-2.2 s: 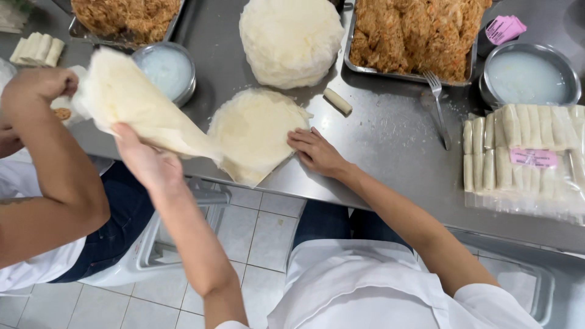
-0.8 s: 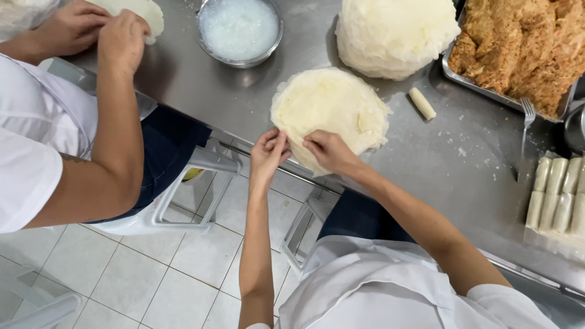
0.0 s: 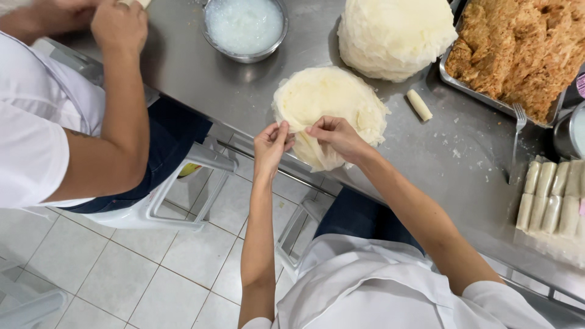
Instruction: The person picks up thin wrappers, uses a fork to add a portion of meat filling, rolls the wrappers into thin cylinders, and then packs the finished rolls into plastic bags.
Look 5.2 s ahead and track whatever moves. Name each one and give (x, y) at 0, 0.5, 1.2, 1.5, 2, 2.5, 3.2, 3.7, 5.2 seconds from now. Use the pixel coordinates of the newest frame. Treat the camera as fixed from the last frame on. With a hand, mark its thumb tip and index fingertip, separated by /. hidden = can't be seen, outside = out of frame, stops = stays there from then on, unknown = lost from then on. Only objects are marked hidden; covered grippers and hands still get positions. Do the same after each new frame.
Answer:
thin spring roll wrapper: (325, 113) (325, 113) (327, 113) (328, 112) (327, 114) (329, 116) (447, 149) (430, 182) (421, 184)
left hand: (287, 121)/(290, 121) (293, 121)/(295, 120) (294, 123)/(291, 122) (302, 118)/(291, 114) (289, 116)/(287, 117) (285, 123)/(280, 119) (361, 131)/(349, 111) (387, 173)/(390, 180) (397, 189)/(391, 189)
right hand: (307, 131)/(311, 133) (287, 127)/(296, 120) (300, 118)/(296, 120) (298, 112)/(294, 119) (304, 112)/(303, 115) (350, 93)/(340, 92) (466, 130)/(453, 132) (475, 168)/(483, 158) (434, 186)/(437, 176)

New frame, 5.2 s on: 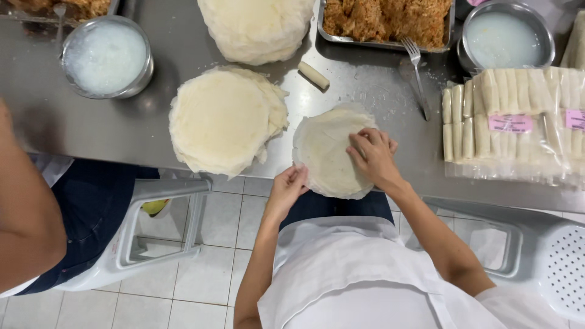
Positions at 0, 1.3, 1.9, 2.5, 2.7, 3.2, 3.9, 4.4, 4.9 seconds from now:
thin spring roll wrapper: (335, 152) (339, 149) (349, 154) (340, 158) (347, 151) (395, 93) (383, 119) (343, 142) (343, 142)
thin spring roll wrapper: hidden hidden hidden hidden hidden (274, 118) (229, 114) stops
metal fork: (418, 74) (418, 74) (418, 74) (418, 74) (418, 74) (418, 74) (418, 74) (417, 71) (429, 37)
left hand: (307, 167)/(309, 167) (312, 188)/(314, 185) (328, 170)/(312, 150) (311, 143)/(312, 139) (323, 144)/(325, 129) (237, 105)/(237, 93) (339, 117)/(346, 113) (331, 157)/(336, 144) (334, 156)/(331, 153)
right hand: (348, 150)/(350, 138) (316, 189)/(315, 185) (325, 166)/(324, 153) (333, 149)/(340, 126) (347, 129)/(344, 120) (440, 71)/(435, 75) (400, 151)/(400, 141) (402, 89)/(423, 69) (432, 39)/(411, 29)

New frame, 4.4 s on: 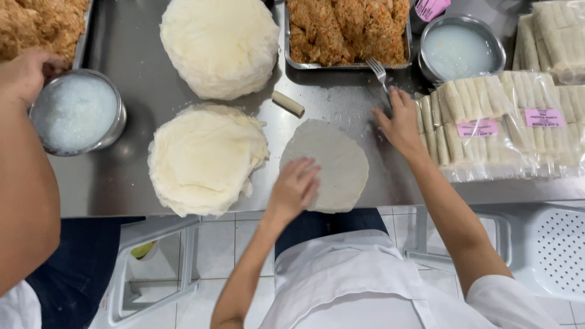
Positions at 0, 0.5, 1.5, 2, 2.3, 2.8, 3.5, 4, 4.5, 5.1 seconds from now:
thin spring roll wrapper: (325, 165) (325, 166) (325, 166) (325, 166) (325, 166) (325, 166) (325, 166) (327, 155) (324, 154) (312, 158)
metal fork: (385, 89) (390, 55) (362, 176) (366, 177) (381, 134) (396, 51) (381, 162) (384, 95) stops
left hand: (316, 182)/(319, 169) (319, 181)/(315, 178) (330, 200)/(301, 158) (326, 214)/(311, 167) (329, 213)/(312, 166) (334, 211)/(309, 166) (331, 211)/(311, 166) (325, 168)/(321, 166) (313, 175)/(310, 172) (294, 188)/(290, 175)
right hand: (374, 107)/(390, 87) (394, 58)/(373, 51) (357, 183)/(348, 180) (373, 178)/(366, 175) (375, 144)/(365, 138) (394, 54)/(388, 54) (384, 168)/(377, 164) (361, 129)/(355, 120) (351, 165)/(342, 161) (338, 178)/(328, 169)

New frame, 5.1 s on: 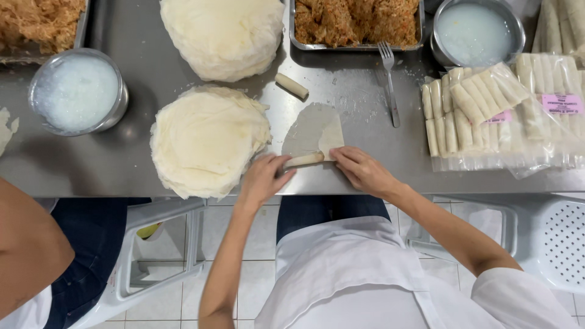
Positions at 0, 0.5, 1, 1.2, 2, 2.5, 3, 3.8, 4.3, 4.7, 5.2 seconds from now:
thin spring roll wrapper: (313, 142) (329, 133) (326, 132) (326, 133) (326, 133) (325, 131) (324, 126) (322, 112) (326, 135) (318, 132) (278, 65)
left hand: (294, 172)/(291, 158) (333, 163)/(330, 144) (330, 161)/(335, 150) (330, 161)/(335, 152) (333, 165)/(330, 153) (324, 153)/(322, 145) (321, 132)/(320, 121) (321, 120)/(320, 105) (321, 143)/(323, 132) (310, 160)/(302, 140) (196, 177)/(189, 174)
right hand: (339, 163)/(329, 153) (433, 29)/(433, 35) (348, 131)/(339, 115) (340, 127)/(330, 111) (329, 139)/(321, 133) (333, 154)/(326, 148) (333, 133)/(329, 125) (330, 115)/(324, 108) (333, 140)/(326, 133) (324, 136)/(316, 125) (208, 173)/(201, 155)

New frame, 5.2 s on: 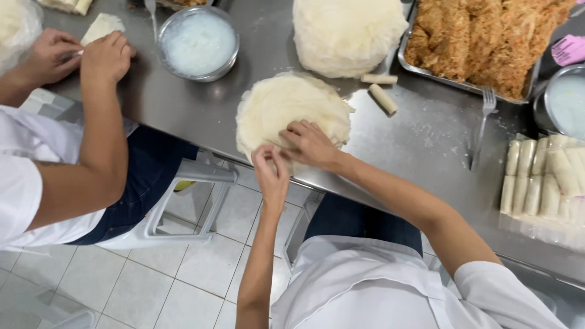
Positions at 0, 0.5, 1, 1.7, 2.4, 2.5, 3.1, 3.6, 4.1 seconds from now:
thin spring roll wrapper: (292, 117) (407, 113) (403, 178) (396, 176) (396, 176) (396, 176) (396, 176) (396, 176) (400, 166)
metal fork: (483, 123) (483, 123) (483, 123) (519, 83) (531, 88) (535, 101) (432, 200) (471, 165) (482, 122)
left hand: (274, 152)/(271, 147) (304, 142)/(289, 125) (387, 148)/(382, 146) (392, 192)/(384, 170) (392, 184)/(381, 169) (391, 186)/(382, 165) (391, 216)/(380, 168) (367, 216)/(380, 168) (393, 178)/(393, 155)
right hand: (281, 152)/(282, 135) (396, 104)/(397, 111) (430, 156)/(424, 161) (511, 86)/(500, 77) (512, 91)/(510, 81) (525, 108)/(521, 96) (437, 204)/(431, 205) (461, 174)/(454, 170) (416, 164)/(411, 160)

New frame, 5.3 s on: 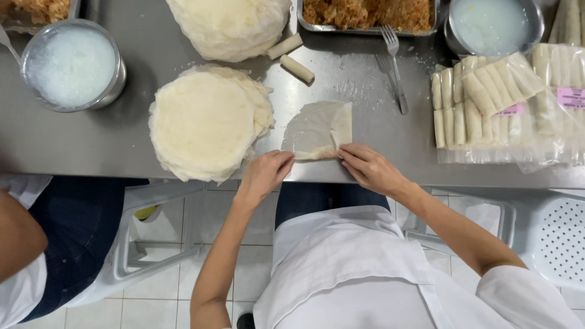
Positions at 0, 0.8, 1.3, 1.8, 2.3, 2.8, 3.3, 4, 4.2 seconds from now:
thin spring roll wrapper: (320, 135) (332, 131) (334, 132) (334, 132) (333, 134) (332, 130) (333, 121) (333, 107) (332, 112)
left hand: (294, 162)/(295, 156) (340, 164)/(342, 141) (338, 163)/(347, 151) (340, 162)/(349, 151) (336, 161)/(343, 150) (328, 147)/(327, 139) (327, 129)/(325, 124) (329, 119)/(332, 110) (325, 119)/(328, 108)
right hand: (344, 162)/(336, 151) (457, 13)/(473, 35) (349, 115)/(343, 96) (331, 125)/(319, 109) (330, 120)/(318, 105) (345, 148)/(337, 141) (346, 129)/(341, 122) (340, 112)/(336, 106) (341, 115)/(337, 110)

